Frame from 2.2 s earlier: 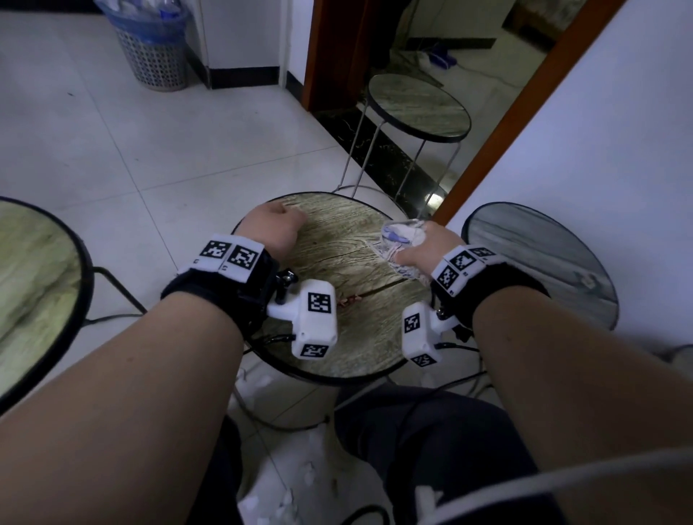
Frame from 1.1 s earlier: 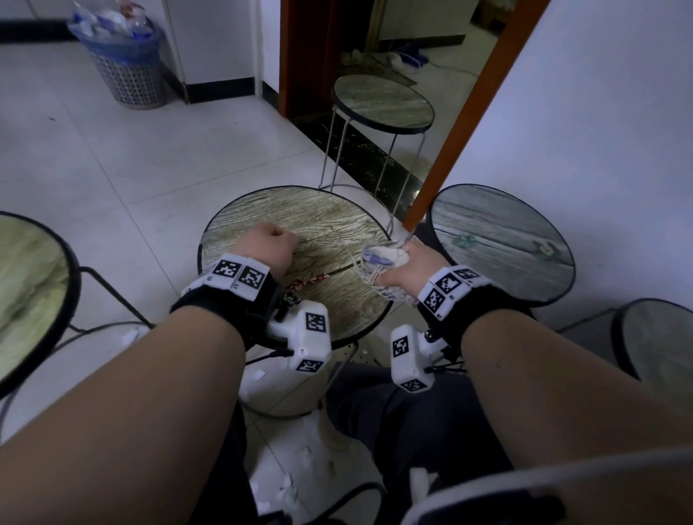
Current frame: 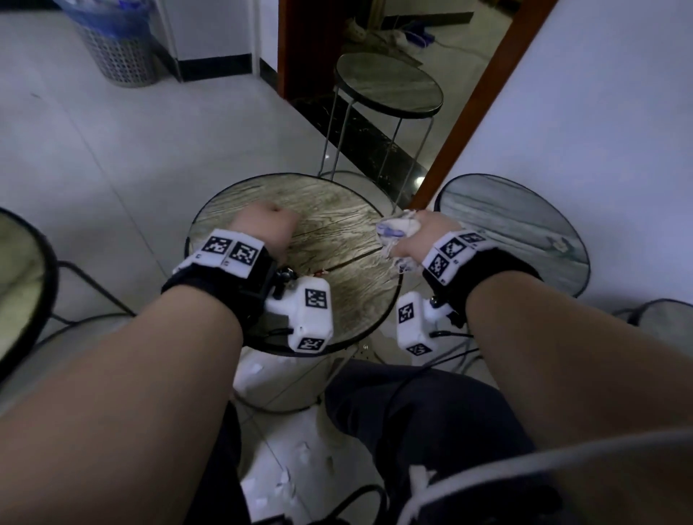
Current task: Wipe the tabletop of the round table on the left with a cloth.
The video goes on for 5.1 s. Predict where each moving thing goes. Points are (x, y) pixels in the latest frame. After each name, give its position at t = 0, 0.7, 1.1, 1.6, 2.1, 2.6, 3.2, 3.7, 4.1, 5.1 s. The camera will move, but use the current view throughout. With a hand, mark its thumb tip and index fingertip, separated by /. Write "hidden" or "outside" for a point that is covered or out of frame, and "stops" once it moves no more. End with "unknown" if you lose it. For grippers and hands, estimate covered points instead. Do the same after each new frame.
blue and white checked cloth: (397, 234) (374, 199) (376, 171) (377, 175) (336, 161) (311, 155) (229, 168) (191, 199) (173, 237) (116, 218)
left hand: (295, 211)/(291, 225) (290, 185)/(285, 194) (274, 178)/(275, 186) (235, 157)/(238, 166) (191, 169)/(202, 183) (200, 172)/(215, 192) (109, 149)/(139, 171) (45, 156)/(77, 169) (48, 175)/(72, 192) (96, 218)/(80, 212)
right hand: (392, 250)/(402, 239) (373, 211)/(385, 194) (374, 181)/(389, 171) (380, 162)/(376, 154) (320, 140)/(343, 174) (308, 161)/(330, 160) (234, 172)/(236, 148) (194, 204)/(189, 182) (176, 246)/(156, 227) (281, 213)/(280, 240)

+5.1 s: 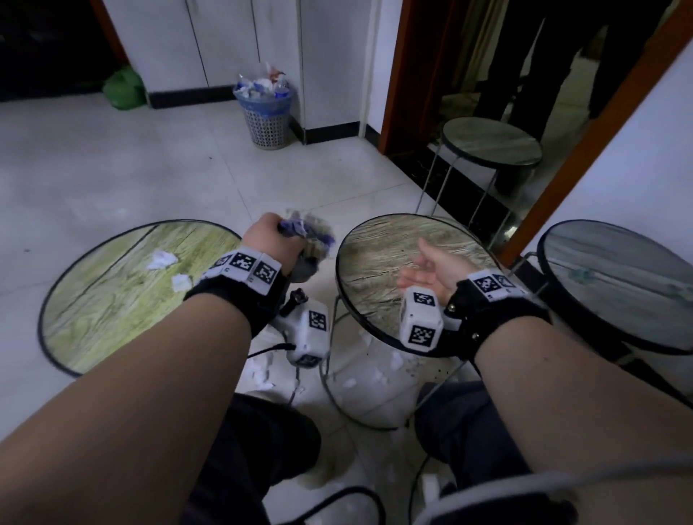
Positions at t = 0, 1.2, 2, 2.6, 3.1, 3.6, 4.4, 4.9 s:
blue and white checked cloth: (309, 238) (383, 338) (456, 346) (418, 363) (463, 344) (507, 327) (514, 269) (480, 219)
left hand: (300, 237)/(288, 233) (383, 324)/(374, 324) (420, 316)/(450, 360) (321, 294)/(349, 312) (319, 253)/(344, 267) (333, 233)/(344, 241) (342, 225)/(338, 228) (356, 210)/(351, 228)
right hand: (414, 241)/(408, 262) (527, 308)/(516, 317) (463, 339)/(453, 355) (426, 347)/(421, 359) unknown

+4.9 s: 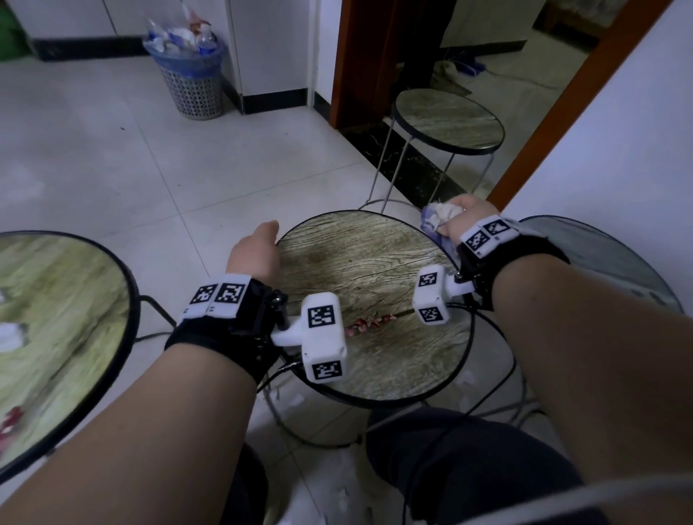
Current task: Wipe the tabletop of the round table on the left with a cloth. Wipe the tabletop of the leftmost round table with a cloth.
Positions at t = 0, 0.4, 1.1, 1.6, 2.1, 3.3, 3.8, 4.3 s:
blue and white checked cloth: (437, 219) (404, 200) (455, 269) (450, 240) (448, 209) (420, 263) (217, 318) (119, 329)
left hand: (277, 218)/(277, 235) (266, 216)/(279, 234) (264, 211)/(277, 235) (259, 185)/(284, 214) (255, 158)/(282, 183) (99, 256)/(163, 263) outside outside
right hand: (442, 218)/(447, 209) (400, 191)/(406, 189) (470, 255)/(453, 260) (460, 223)/(442, 231) (463, 199)/(446, 198) (446, 249)/(437, 265) (232, 300)/(222, 319) (122, 315)/(121, 320)

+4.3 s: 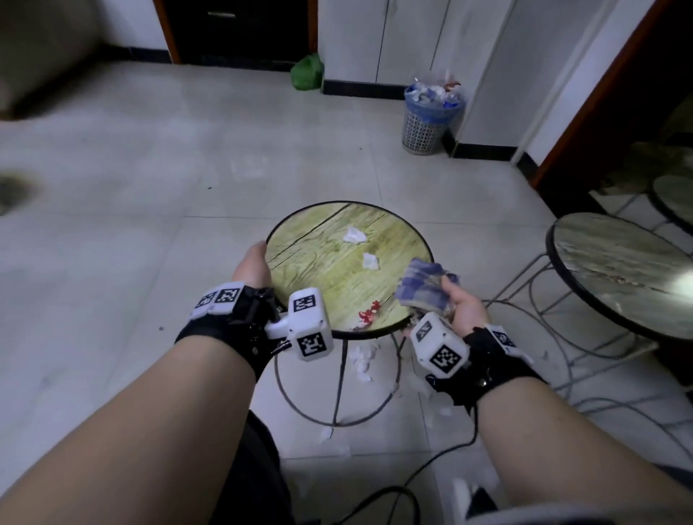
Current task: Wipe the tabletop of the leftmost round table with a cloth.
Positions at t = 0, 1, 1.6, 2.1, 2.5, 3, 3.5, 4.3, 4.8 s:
blue and white checked cloth: (422, 286) (483, 314) (428, 268) (429, 293) (397, 316) (400, 311) (429, 237) (359, 291) (361, 281)
crumpled white paper scrap: (354, 235) (354, 235) (354, 235) (354, 235) (354, 235) (354, 235) (354, 235) (357, 318) hidden
square white paper scrap: (370, 261) (370, 261) (386, 294) (400, 325) hidden hidden hidden hidden hidden
left hand: (266, 238)/(278, 274) (297, 277)/(313, 308) (303, 260)/(320, 287) (296, 263)/(314, 292) (289, 261)/(309, 289) (283, 255)/(303, 280) (286, 241)/(307, 260) (248, 246)/(273, 262) (244, 246)/(270, 263)
right hand: (436, 277)/(419, 281) (477, 309)/(476, 310) (426, 269)/(430, 254) (438, 300)/(432, 270) (405, 317)/(392, 294) (398, 314)/(395, 293) (430, 241)/(436, 226) (372, 291)/(350, 270) (364, 284)/(357, 243)

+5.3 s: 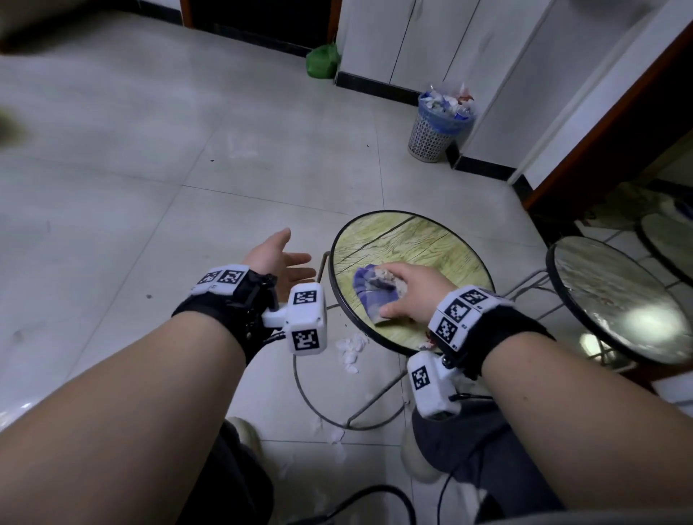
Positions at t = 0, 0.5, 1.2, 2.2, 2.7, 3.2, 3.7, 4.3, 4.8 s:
blue and white checked cloth: (377, 290) (358, 280) (355, 277) (343, 235) (347, 235) (358, 245) (361, 266) (368, 292) (375, 309)
left hand: (294, 234)/(314, 262) (294, 225)/(326, 257) (284, 215)/(324, 252) (275, 206)/(311, 243) (287, 208)/(321, 246) (292, 208)/(325, 247) (298, 211)/(329, 251) (305, 234)/(331, 274) (313, 240)/(342, 279)
right hand: (377, 311)/(377, 266) (358, 296)/(363, 265) (356, 294)/(365, 257) (348, 246)/(352, 223) (358, 245)/(359, 237) (365, 254)/(370, 242) (371, 277)/(371, 264) (380, 302)/(379, 284) (389, 323)/(393, 312)

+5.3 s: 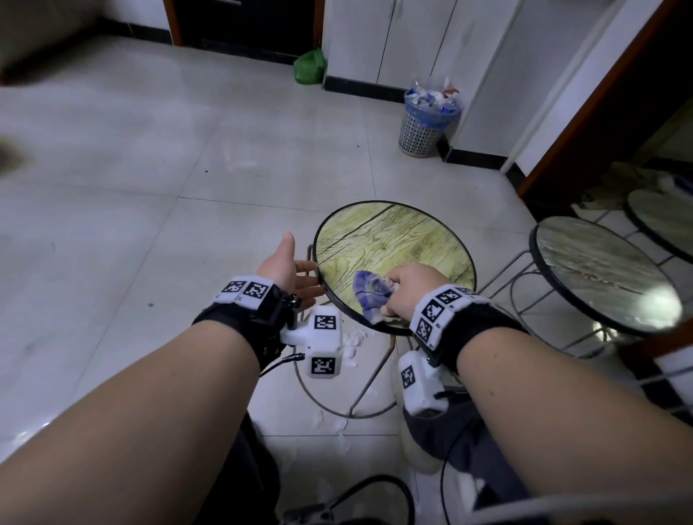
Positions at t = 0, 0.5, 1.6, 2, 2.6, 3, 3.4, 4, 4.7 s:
blue and white checked cloth: (374, 294) (379, 291) (348, 249) (343, 237) (332, 216) (333, 210) (345, 210) (355, 225) (366, 249)
left hand: (290, 234)/(320, 270) (287, 224)/(317, 257) (274, 206)/(307, 234) (272, 204)/(306, 231) (269, 201)/(302, 227) (271, 200)/(303, 225) (278, 201)/(309, 226) (283, 197)/(313, 224) (290, 201)/(315, 232)
right hand: (389, 307)/(398, 300) (387, 300)/(393, 293) (357, 258)/(369, 252) (350, 245)/(365, 238) (342, 227)/(354, 218) (338, 218)/(348, 211) (356, 216)/(362, 210) (368, 230)/(372, 223) (377, 262)/(385, 253)

